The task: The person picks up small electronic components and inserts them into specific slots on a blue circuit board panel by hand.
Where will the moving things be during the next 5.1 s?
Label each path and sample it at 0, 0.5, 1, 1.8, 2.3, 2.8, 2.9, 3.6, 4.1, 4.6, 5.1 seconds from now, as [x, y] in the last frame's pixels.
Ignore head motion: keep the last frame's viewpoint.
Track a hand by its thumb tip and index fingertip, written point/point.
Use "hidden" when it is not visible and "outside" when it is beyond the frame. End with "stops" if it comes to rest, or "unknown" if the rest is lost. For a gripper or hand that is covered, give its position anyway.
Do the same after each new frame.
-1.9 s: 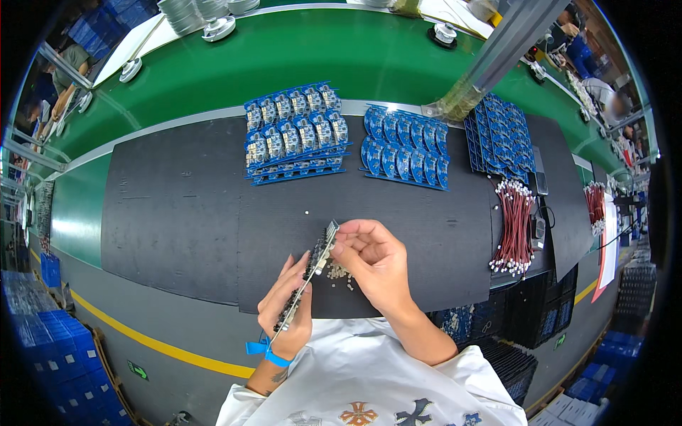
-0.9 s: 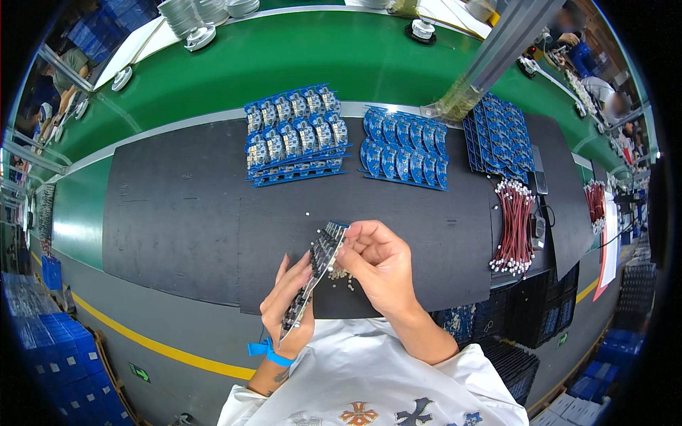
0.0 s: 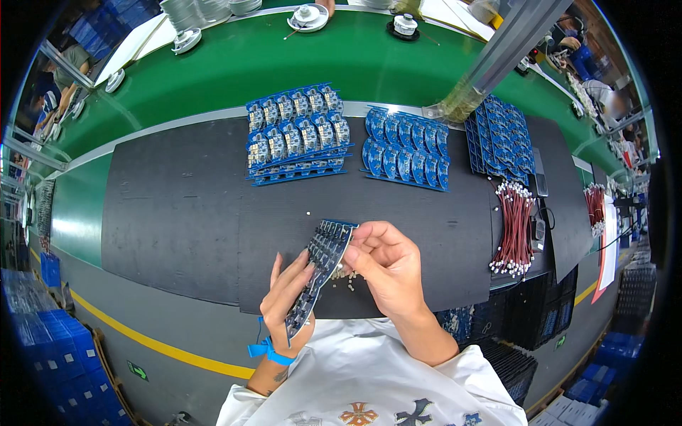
blue circuit board panel: [318, 277] [321, 278] [283, 265] [360, 265] [328, 169] [294, 125] stops
blue circuit board panel: [407, 148] [407, 148] [407, 148] [407, 148] [407, 148] [407, 148] [407, 148] [414, 146] [357, 261] [331, 269] [320, 288]
left hand: [305, 283]/[309, 271] [306, 284]/[311, 268] [298, 286]/[284, 267] [343, 292]/[348, 261] [269, 214]/[267, 196] [351, 257]/[334, 222] [360, 263]/[341, 225] [389, 266]/[395, 248] [312, 267]/[350, 238] [330, 315]/[315, 267] [335, 315]/[319, 283]
right hand: [351, 254]/[352, 236] [357, 251]/[359, 233] [342, 253]/[344, 244] [390, 245]/[364, 223] [384, 180]/[381, 184] [341, 156]/[333, 155] [384, 164]/[383, 156] [444, 171]/[452, 162] [411, 274]/[405, 277] [396, 269]/[393, 246] [357, 293]/[361, 295]

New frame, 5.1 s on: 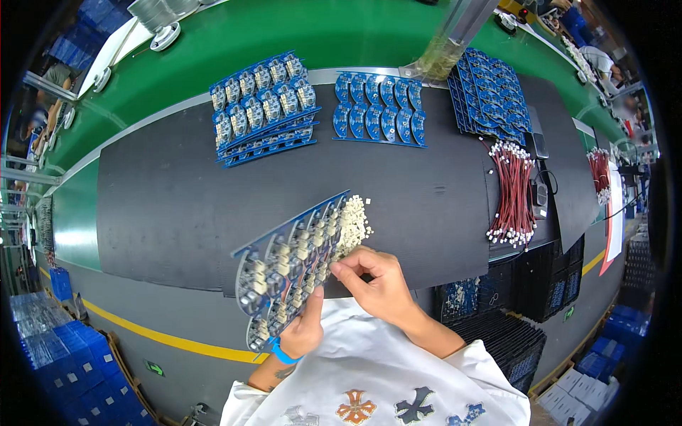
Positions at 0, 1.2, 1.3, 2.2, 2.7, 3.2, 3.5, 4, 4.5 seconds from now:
blue circuit board panel: [292, 268] [317, 239] [324, 233] [298, 221] [297, 224] [294, 224] [298, 221] [311, 223] [291, 218]
left hand: [316, 295]/[294, 263] [317, 266]/[319, 240] [312, 264]/[311, 236] [314, 259]/[307, 226] [308, 261]/[292, 223] [302, 264]/[297, 234] [308, 253]/[292, 219] [318, 256]/[302, 221] [299, 257]/[291, 228]
right hand: [336, 271]/[342, 273] [330, 249]/[333, 247] [335, 248]/[337, 246] [319, 252]/[320, 243] [312, 253]/[310, 253] [298, 263]/[300, 255] [307, 259]/[302, 255] [318, 259]/[314, 260] [314, 257]/[316, 245]

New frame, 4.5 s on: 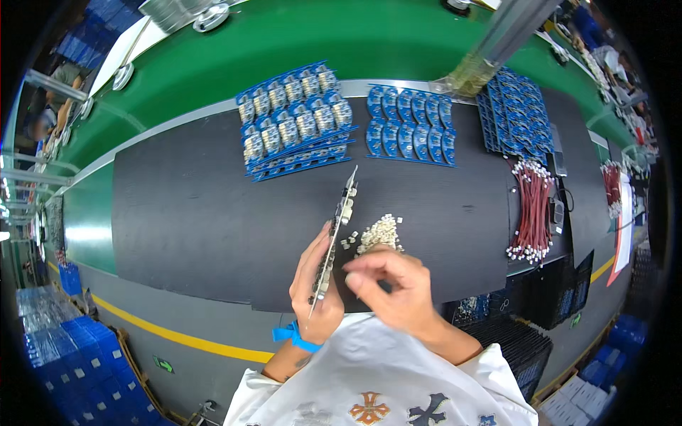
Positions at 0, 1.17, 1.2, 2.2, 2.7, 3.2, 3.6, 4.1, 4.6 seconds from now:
blue circuit board panel: [334, 239] [306, 254] [310, 256] [315, 258] [315, 257] [343, 264] [348, 266] [322, 257] [341, 262]
left hand: [333, 272]/[326, 244] [322, 272]/[298, 253] [324, 272]/[300, 256] [325, 266]/[316, 259] [325, 268]/[318, 259] [334, 270]/[332, 259] [339, 270]/[336, 262] [326, 267]/[319, 258] [332, 269]/[333, 257]
right hand: [354, 276]/[356, 264] [365, 243]/[363, 245] [364, 243]/[362, 246] [362, 240]/[361, 239] [358, 243]/[355, 245] [362, 240]/[355, 243] [367, 242]/[360, 246] [362, 249]/[360, 248] [370, 243]/[361, 242]

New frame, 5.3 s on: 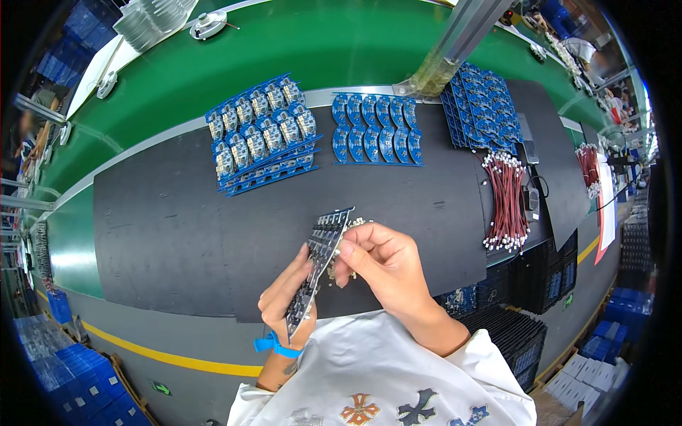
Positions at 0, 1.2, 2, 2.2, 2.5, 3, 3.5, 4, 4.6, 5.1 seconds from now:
blue circuit board panel: [317, 269] [308, 273] [306, 270] [302, 270] [297, 269] [303, 272] [309, 272] [309, 271] [310, 272] [317, 273]
left hand: [310, 276]/[308, 262] [318, 300]/[302, 280] [313, 297]/[301, 282] [310, 297]/[296, 280] [309, 296]/[295, 277] [309, 297]/[301, 281] [307, 295]/[302, 279] [311, 290]/[300, 276] [307, 293]/[306, 272] [311, 289]/[308, 273]
right hand: [348, 247]/[337, 245] [352, 242]/[356, 219] [339, 241]/[344, 215] [338, 242]/[343, 216] [338, 241]/[343, 213] [335, 243]/[340, 213] [335, 242]/[338, 216] [335, 244]/[337, 212] [337, 244]/[340, 213] [340, 240]/[342, 208]

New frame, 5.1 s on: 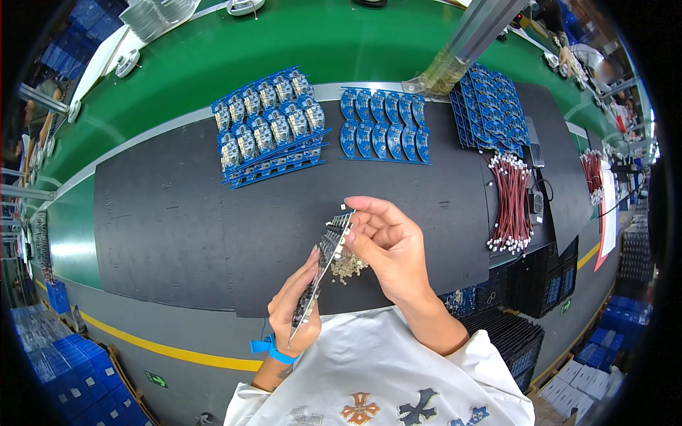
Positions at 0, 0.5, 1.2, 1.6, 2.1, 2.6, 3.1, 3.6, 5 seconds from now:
blue circuit board panel: [322, 269] [326, 269] [330, 269] [284, 249] [285, 256] [293, 265] [300, 263] [310, 261] [316, 250]
left hand: [314, 285]/[312, 269] [314, 292]/[317, 263] [314, 282]/[318, 263] [301, 285]/[288, 257] [304, 300]/[277, 263] [306, 301]/[282, 271] [312, 296]/[298, 265] [311, 290]/[307, 264] [311, 284]/[309, 255]
right hand: [346, 236]/[349, 203] [356, 239]/[357, 203] [365, 233]/[362, 206] [361, 235]/[364, 213] [331, 273]/[336, 244] [329, 271]/[334, 238] [325, 272]/[330, 241] stops

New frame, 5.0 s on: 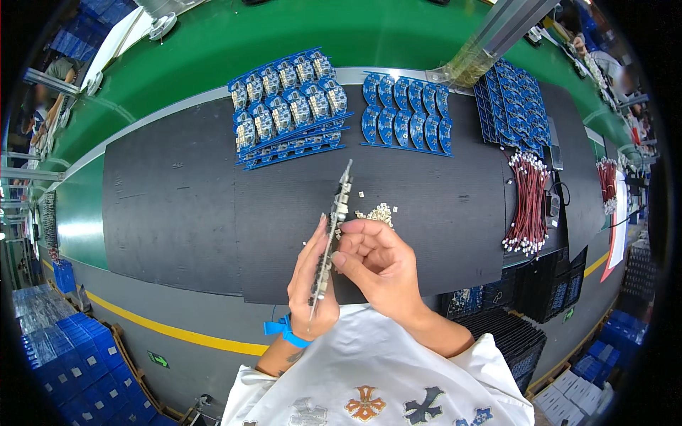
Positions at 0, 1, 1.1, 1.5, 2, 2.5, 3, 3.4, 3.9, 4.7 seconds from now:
blue circuit board panel: [331, 237] [333, 237] [335, 237] [339, 238] [343, 240] [292, 234] [378, 248] [345, 242] [326, 127] [286, 95]
left hand: [323, 272]/[324, 242] [326, 273]/[323, 237] [328, 273]/[325, 236] [329, 267]/[327, 235] [331, 269]/[329, 235] [311, 274]/[289, 239] [336, 288]/[366, 256] [305, 276]/[322, 228] [311, 242]/[285, 201] [393, 240]/[388, 211]
right hand: [340, 262]/[344, 226] [341, 270]/[346, 228] [344, 272]/[349, 228] [347, 276]/[350, 231] [354, 272]/[355, 230] [380, 224]/[378, 197] [423, 212]/[403, 182] [409, 222]/[398, 209] [384, 141]/[381, 134] [424, 142]/[459, 131]

